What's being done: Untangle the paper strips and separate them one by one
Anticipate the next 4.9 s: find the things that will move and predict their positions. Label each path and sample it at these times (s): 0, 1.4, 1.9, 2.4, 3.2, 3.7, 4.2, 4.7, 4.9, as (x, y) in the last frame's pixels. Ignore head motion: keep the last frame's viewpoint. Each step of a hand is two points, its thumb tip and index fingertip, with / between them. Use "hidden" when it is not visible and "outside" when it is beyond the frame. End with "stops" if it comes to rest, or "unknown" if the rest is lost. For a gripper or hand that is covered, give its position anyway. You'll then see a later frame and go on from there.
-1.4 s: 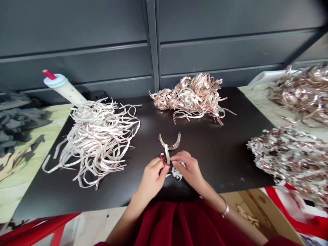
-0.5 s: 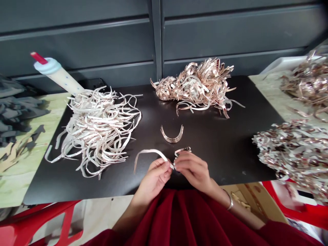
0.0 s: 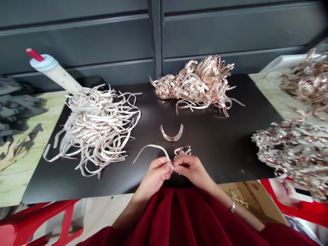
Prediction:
white and rose-gold paper strip: (158, 147) (172, 144) (169, 159) (167, 158) (168, 162) (167, 161) (168, 168) (168, 161) (169, 159)
left hand: (174, 163)/(171, 170) (173, 172)/(179, 178) (174, 171)/(178, 166) (179, 174)/(173, 166) (173, 175)/(171, 175) (174, 170)/(171, 163) (167, 183)/(168, 176) (168, 166)/(166, 173) (170, 168)/(168, 177)
right hand: (172, 166)/(174, 171) (173, 167)/(176, 173) (173, 172)/(176, 178) (180, 165)/(172, 167) (183, 168)/(174, 161) (183, 168)/(175, 163) (200, 162)/(201, 161) (173, 170)/(175, 160) (167, 165)/(175, 168)

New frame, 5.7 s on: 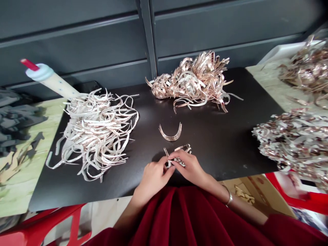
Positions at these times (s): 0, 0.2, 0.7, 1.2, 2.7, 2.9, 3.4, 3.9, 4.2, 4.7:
white and rose-gold paper strip: (168, 161) (164, 159) (153, 153) (167, 164) (152, 186) (152, 190) (161, 192) (168, 195) (167, 195) (169, 193)
left hand: (170, 167)/(172, 161) (170, 163)/(172, 151) (161, 157)/(159, 146) (167, 159)/(174, 149) (172, 158)/(168, 168) (172, 158)/(171, 170) (170, 161)/(176, 163) stops
right hand: (174, 161)/(169, 159) (171, 162)/(166, 160) (185, 156)/(177, 154) (178, 170)/(171, 156) (174, 155)/(176, 164) (177, 156)/(173, 160) (176, 156)/(169, 156) (177, 156)/(171, 162) (176, 155)/(170, 160) (176, 155)/(172, 162)

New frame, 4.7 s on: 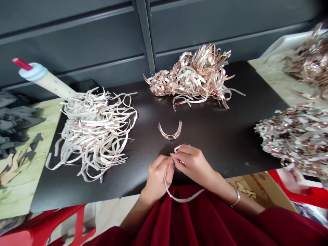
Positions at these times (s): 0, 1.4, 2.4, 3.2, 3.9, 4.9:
white and rose-gold paper strip: (169, 194) (157, 192) (163, 156) (172, 148) (171, 158) hidden
left hand: (172, 162)/(177, 163) (169, 158)/(172, 173) (174, 173)/(170, 180) (171, 171)/(173, 177) (164, 168)/(164, 177) unknown
right hand: (175, 155)/(172, 162) (172, 159)/(173, 158) (171, 175)/(175, 180) (179, 168)/(172, 173) (193, 139)/(193, 143) (176, 135)/(174, 137)

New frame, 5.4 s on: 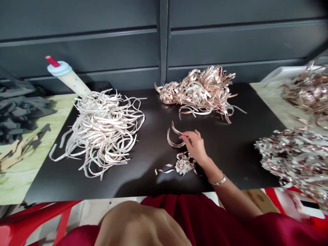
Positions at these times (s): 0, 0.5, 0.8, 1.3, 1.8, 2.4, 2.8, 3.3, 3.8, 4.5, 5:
white and rose-gold paper strip: (178, 133) (170, 146) (165, 149) (150, 167) (164, 196) (172, 194) (169, 190) (174, 187) (176, 159) (168, 155) (167, 154)
right hand: (183, 136)/(180, 138) (177, 155)/(176, 157) (180, 156)/(181, 158) (177, 167)/(175, 165) (183, 162)/(176, 160) (180, 160)/(175, 165) (181, 160)/(176, 164) (178, 160)/(180, 167) (183, 142)/(183, 146) (201, 128)/(197, 130) (199, 129)/(194, 131)

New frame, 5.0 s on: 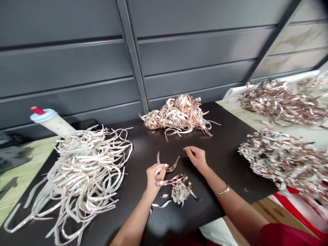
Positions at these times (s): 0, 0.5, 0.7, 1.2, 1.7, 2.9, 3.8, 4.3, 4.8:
white and rose-gold paper strip: (160, 183) (163, 187) (167, 188) (156, 181) (158, 190) (172, 164) (165, 173) (159, 169) (159, 170)
left hand: (164, 165)/(168, 167) (165, 167)/(168, 173) (167, 169)/(170, 176) (167, 168)/(168, 172) (166, 168)/(168, 173) (169, 177)/(168, 186) (172, 183)/(171, 176) (171, 184)/(165, 178) (167, 180)/(163, 170)
right hand: (187, 148)/(183, 150) (169, 166)/(167, 168) (171, 166)/(169, 171) (171, 168)/(172, 170) (170, 171)/(171, 171) (178, 174)/(175, 177) (167, 182)/(169, 183) (173, 172)/(165, 169) (173, 173)/(164, 168)

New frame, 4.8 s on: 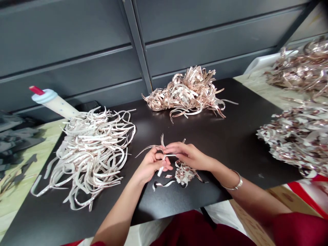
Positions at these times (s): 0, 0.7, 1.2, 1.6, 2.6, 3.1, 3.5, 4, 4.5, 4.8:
white and rose-gold paper strip: (160, 151) (157, 153) (163, 159) (165, 155) (169, 157) (164, 157) (164, 155) (154, 151) (154, 150) (154, 154)
left hand: (169, 162)/(165, 151) (166, 160)/(164, 153) (166, 165)/(168, 160) (167, 160)/(166, 163) (174, 164)/(173, 163) (169, 162)/(169, 157) (170, 162)/(171, 154) (154, 152)/(159, 152) (149, 152)/(157, 149) (161, 157)/(163, 158)
right hand: (177, 155)/(166, 149) (179, 157)/(172, 151) (194, 144)/(200, 144) (188, 150)/(180, 146) (174, 153)/(175, 150) (172, 160)/(165, 155) (181, 152)/(171, 145) (181, 153)/(172, 146) (181, 151)/(177, 148) (175, 152)/(175, 149)

